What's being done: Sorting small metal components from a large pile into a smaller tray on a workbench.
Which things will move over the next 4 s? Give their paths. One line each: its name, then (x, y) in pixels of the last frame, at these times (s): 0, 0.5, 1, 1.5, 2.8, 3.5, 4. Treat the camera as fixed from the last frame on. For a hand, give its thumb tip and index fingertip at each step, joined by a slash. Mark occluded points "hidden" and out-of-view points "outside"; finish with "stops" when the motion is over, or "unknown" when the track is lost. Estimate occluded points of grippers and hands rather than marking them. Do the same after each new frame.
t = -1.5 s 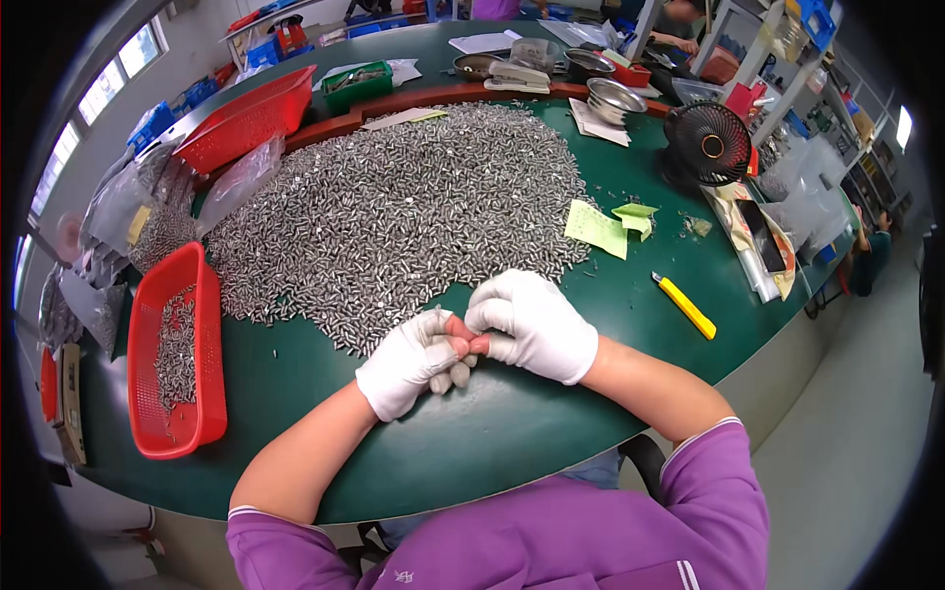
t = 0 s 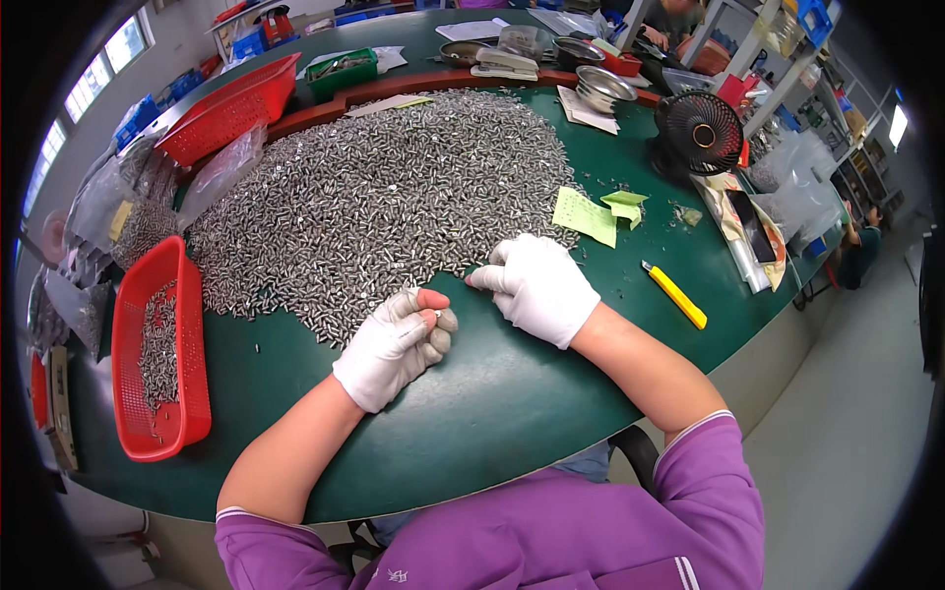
right hand: (502, 287)/(487, 285) (522, 277)/(515, 281) (544, 276)/(523, 275) (572, 277)/(543, 279) (580, 272)/(550, 271) (569, 271)/(552, 270) (591, 269)/(575, 266)

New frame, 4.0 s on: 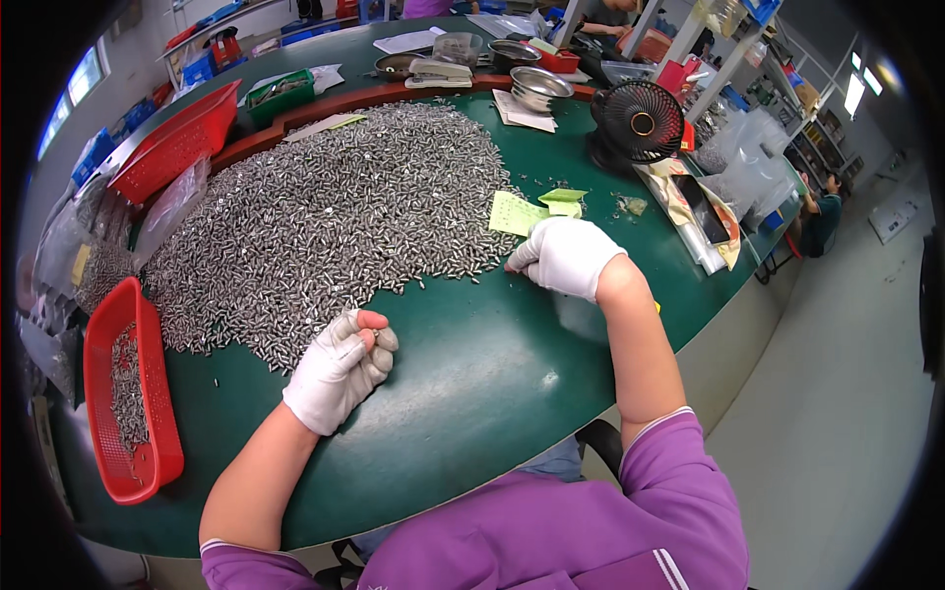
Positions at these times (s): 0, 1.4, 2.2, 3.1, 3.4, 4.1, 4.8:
handful of small metal pins: (374, 336) (376, 335) (384, 334) hidden hidden (385, 365) (381, 372)
left hand: (366, 336)/(376, 324) (370, 333)/(379, 323) (381, 331)/(387, 320) (385, 345)/(392, 342) (393, 353)/(401, 349) (378, 349)/(391, 344) (378, 338)/(400, 353)
right hand: (534, 270)/(518, 268) (527, 251)/(540, 248) (596, 139)/(591, 122) (420, 261)/(396, 245) (417, 292)/(390, 285) (436, 310)/(433, 304) (429, 310)/(422, 300)

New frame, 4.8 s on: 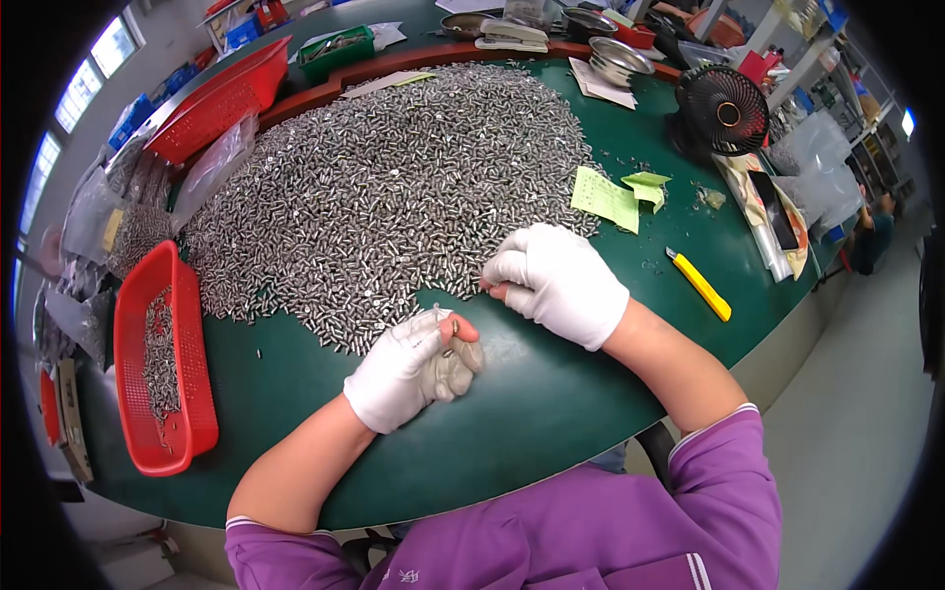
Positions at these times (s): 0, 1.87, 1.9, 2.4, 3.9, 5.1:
yellow utility knife: (700, 285) (700, 285) (700, 285) (700, 285) (694, 279) (520, 388)
left hand: (448, 319)/(469, 335) (457, 328)/(465, 329) (456, 327)/(464, 329) (459, 335)/(463, 331) (479, 376)/(466, 370) (470, 370)/(468, 361)
right hand: (502, 290)/(496, 278) (480, 319)/(472, 304) (481, 317)/(473, 302) (475, 331)/(479, 314) (692, 292)/(703, 271) (542, 417)/(528, 383)

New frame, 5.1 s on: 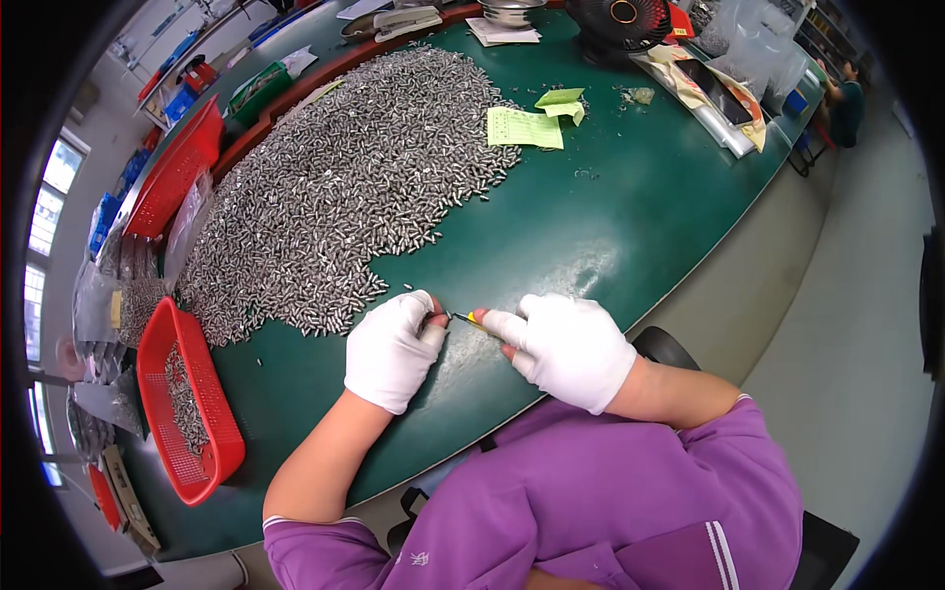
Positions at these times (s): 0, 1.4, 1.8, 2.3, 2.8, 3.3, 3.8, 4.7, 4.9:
yellow utility knife: (481, 323) (478, 326) (484, 321) (604, 144) (613, 158) stops
handful of small metal pins: hidden hidden hidden hidden (385, 292) (388, 298) hidden hidden (411, 305)
left hand: (438, 322)/(433, 314) (438, 324)/(431, 323) (441, 321)/(434, 319) (390, 278)/(383, 283) (375, 270)/(393, 258) (384, 269)/(397, 273) (430, 291)/(429, 290) (420, 283)/(425, 278) (412, 278)/(422, 284)
right hand: (514, 348)/(491, 318) (505, 338)/(479, 314) (511, 330)/(483, 302) (609, 155)/(602, 128) (442, 236)/(425, 234) (456, 242)/(448, 236) (432, 289)/(426, 273) (430, 282)/(425, 269) (429, 264)/(421, 254)

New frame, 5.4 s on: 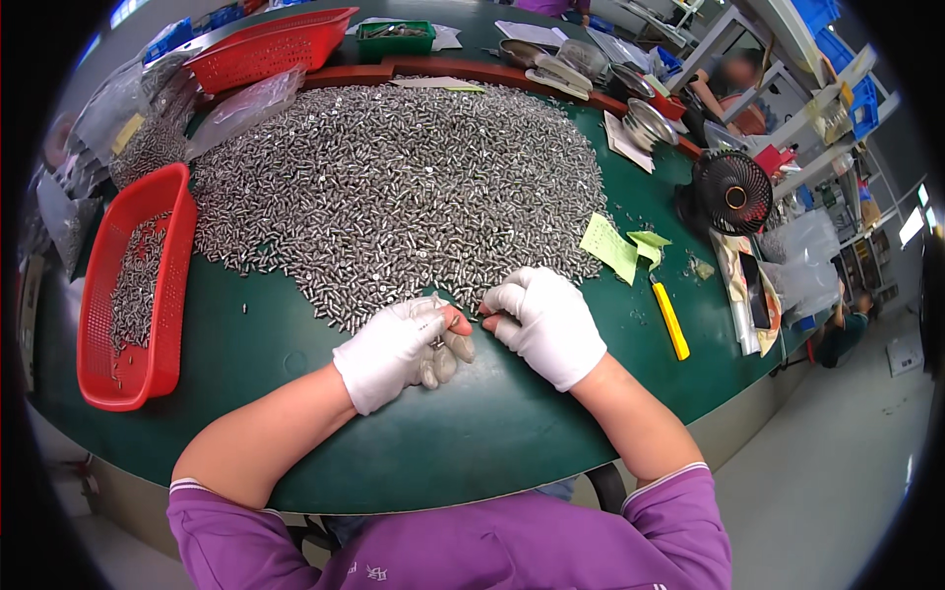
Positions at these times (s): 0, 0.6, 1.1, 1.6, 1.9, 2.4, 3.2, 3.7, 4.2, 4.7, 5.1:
left hand: (454, 305)/(462, 331) (460, 322)/(467, 320) (460, 321)/(467, 326) (452, 315)/(465, 323) (468, 328)/(472, 331) (459, 318)/(467, 335) (469, 331)/(468, 339) (452, 314)/(466, 329) (446, 317)/(463, 322) (466, 328)/(471, 326) (461, 318)/(469, 326)
right hand: (490, 322)/(490, 310) (492, 321)/(490, 308) (501, 306)/(501, 292) (493, 315)/(495, 304) (480, 331)/(485, 318) (486, 318)/(482, 305) (480, 330)/(478, 314) (493, 310)/(494, 302) (508, 304)/(507, 296) (486, 323)/(484, 309) (498, 309)/(499, 294)

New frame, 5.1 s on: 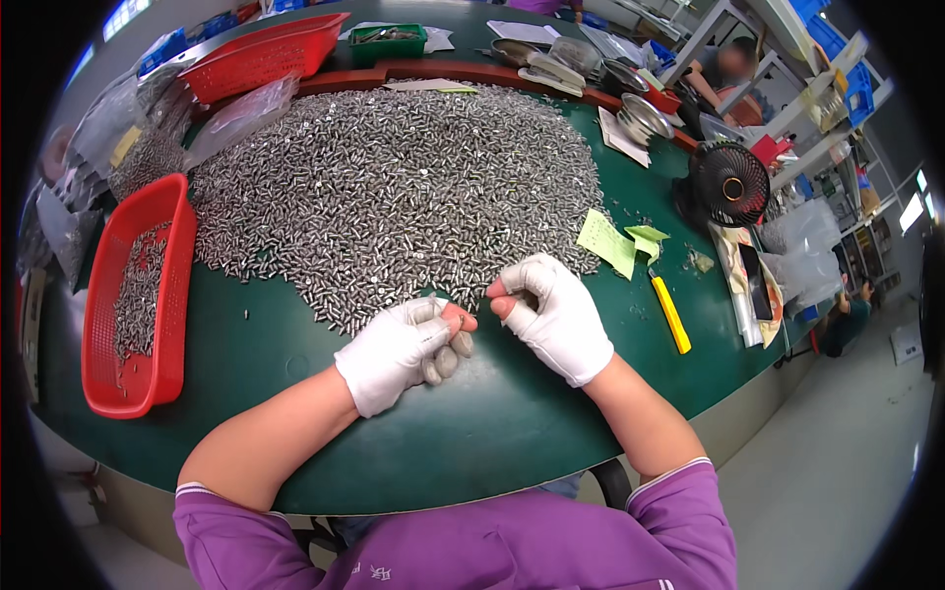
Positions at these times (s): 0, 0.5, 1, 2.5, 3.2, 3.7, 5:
left hand: (459, 318)/(468, 326) (448, 308)/(464, 319) (470, 331)/(469, 336) (441, 311)/(451, 313) (466, 334)/(465, 338) (458, 320)/(465, 338) (459, 316)/(464, 320)
right hand: (497, 307)/(497, 293) (500, 301)/(503, 295) (477, 332)/(473, 321) (502, 318)/(501, 309) (479, 337)/(485, 318) (497, 307)/(490, 296) (474, 339)/(480, 326)

